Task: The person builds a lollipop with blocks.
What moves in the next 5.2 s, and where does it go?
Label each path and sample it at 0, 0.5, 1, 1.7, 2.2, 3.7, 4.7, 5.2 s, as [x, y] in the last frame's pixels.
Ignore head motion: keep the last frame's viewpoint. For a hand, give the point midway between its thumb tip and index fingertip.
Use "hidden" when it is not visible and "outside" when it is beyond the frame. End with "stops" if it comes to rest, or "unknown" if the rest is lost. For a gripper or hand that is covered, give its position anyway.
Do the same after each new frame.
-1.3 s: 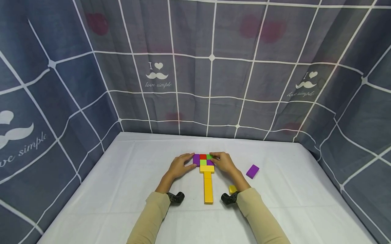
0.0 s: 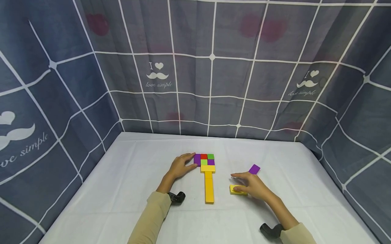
short yellow rectangular block: [238, 190] [238, 190] [235, 180] [232, 171] [230, 174] [220, 160] stops
right hand: [232, 185] [237, 192] [234, 183] [232, 173] [233, 180] [219, 160] stops

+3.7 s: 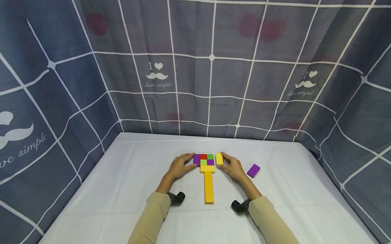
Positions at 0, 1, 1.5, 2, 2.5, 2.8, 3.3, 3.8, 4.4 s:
purple rectangular block: [254, 171] [254, 171] [254, 171] [254, 171] [254, 171] [253, 171] [253, 171] [249, 167] [246, 166]
right hand: [219, 160] [217, 162] [217, 162] [220, 161] [245, 162] [252, 169] [253, 171] [252, 168] [249, 167]

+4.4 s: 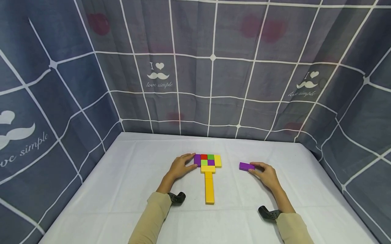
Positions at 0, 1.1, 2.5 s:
purple rectangular block: [247, 167] [214, 147] [207, 152]
right hand: [250, 167] [216, 146] [210, 152]

